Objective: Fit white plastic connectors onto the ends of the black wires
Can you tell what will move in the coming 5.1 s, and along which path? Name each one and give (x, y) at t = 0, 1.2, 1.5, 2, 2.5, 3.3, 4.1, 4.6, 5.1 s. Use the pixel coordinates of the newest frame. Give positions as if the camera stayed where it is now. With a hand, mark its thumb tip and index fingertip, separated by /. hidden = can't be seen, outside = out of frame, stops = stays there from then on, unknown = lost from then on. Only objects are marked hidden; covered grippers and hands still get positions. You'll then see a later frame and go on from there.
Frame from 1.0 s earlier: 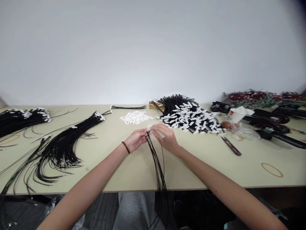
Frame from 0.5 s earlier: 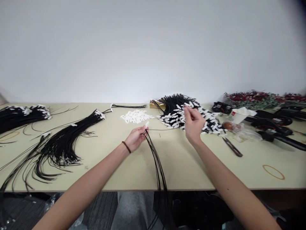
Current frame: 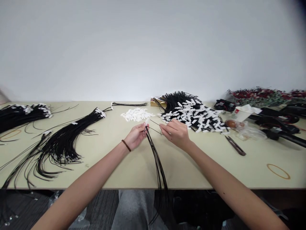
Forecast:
white plastic connector: (147, 121) (153, 127) (154, 127) (152, 126) (152, 127) (150, 125) (148, 122) stops
left hand: (148, 124)/(149, 126) (154, 129)/(152, 135) (155, 130)/(153, 135) (152, 128)/(151, 133) (152, 128)/(152, 133) (151, 127)/(152, 130) (150, 125)/(150, 128) stops
right hand: (162, 128)/(161, 128) (158, 129)/(158, 133) (159, 129)/(157, 133) (155, 136)/(149, 136) (154, 137)/(148, 137) (174, 113)/(171, 116) (162, 125)/(164, 131) stops

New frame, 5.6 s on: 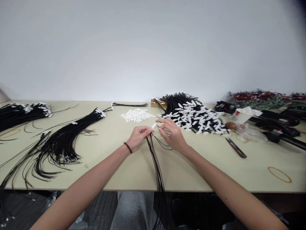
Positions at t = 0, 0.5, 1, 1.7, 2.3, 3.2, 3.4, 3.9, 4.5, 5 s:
white plastic connector: (154, 126) (155, 127) (151, 124) (151, 124) (151, 123) (148, 123) (149, 123) (151, 124) (152, 124) (153, 126)
left hand: (155, 129)/(155, 133) (155, 130)/(155, 134) (152, 128)/(153, 132) (152, 128)/(153, 129) (152, 128)/(153, 129) (150, 125)/(150, 129) (151, 126)/(151, 129) (153, 128)/(154, 131) stops
right hand: (161, 129)/(161, 133) (160, 128)/(161, 133) (155, 136)/(151, 136) (155, 133)/(153, 133) (156, 133)/(152, 132) (193, 107)/(191, 105) (167, 123)/(165, 125) (163, 127)/(161, 128) (164, 128)/(161, 129) (163, 129)/(163, 131)

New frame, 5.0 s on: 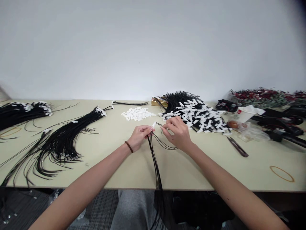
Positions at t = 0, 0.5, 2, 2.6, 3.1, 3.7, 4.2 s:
right hand: (163, 127)/(164, 130) (162, 130)/(161, 134) (188, 109)/(186, 109) (164, 125)/(166, 131) (164, 125)/(166, 130) (162, 128)/(164, 133) (156, 136)/(151, 136)

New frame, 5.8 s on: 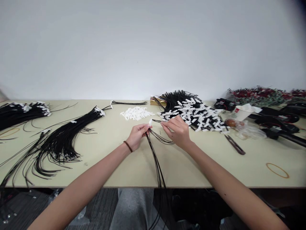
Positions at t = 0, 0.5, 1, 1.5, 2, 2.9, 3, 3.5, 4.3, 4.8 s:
black wire harness: (156, 157) (155, 157) (155, 157) (155, 157) (153, 157) (153, 157) (152, 157) (152, 157) (144, 157) (141, 153)
white plastic connector: (151, 122) (151, 122) (151, 122) (151, 123) (153, 124) (154, 126) (154, 126) (154, 127) (149, 131) (149, 131)
left hand: (151, 125)/(153, 128) (151, 126)/(153, 128) (152, 126)/(153, 128) (152, 127)/(153, 130) (154, 128)/(154, 132) (154, 129)/(154, 133) (154, 130)/(154, 134) (154, 130)/(153, 135) (148, 133)/(147, 139) (148, 133)/(148, 140)
right hand: (163, 125)/(161, 126) (163, 125)/(162, 127) (164, 124)/(161, 127) (165, 125)/(160, 127) (162, 126)/(162, 128) (162, 128)/(158, 129) (162, 129)/(156, 128) (162, 129)/(159, 132) (157, 135)/(153, 135) (157, 136)/(154, 139)

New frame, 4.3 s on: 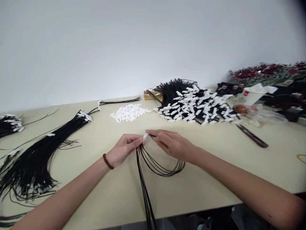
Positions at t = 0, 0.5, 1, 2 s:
black wire harness: (142, 176) (138, 170) (144, 177) (143, 175)
white plastic connector: (145, 136) (145, 137) (144, 131) (138, 130)
left hand: (144, 139)/(144, 147) (144, 140)/(145, 148) (144, 136)/(148, 139) (139, 134)/(142, 138)
right hand: (156, 141)/(150, 141) (156, 141)/(153, 146) (143, 152)/(137, 156) (156, 133)/(155, 136)

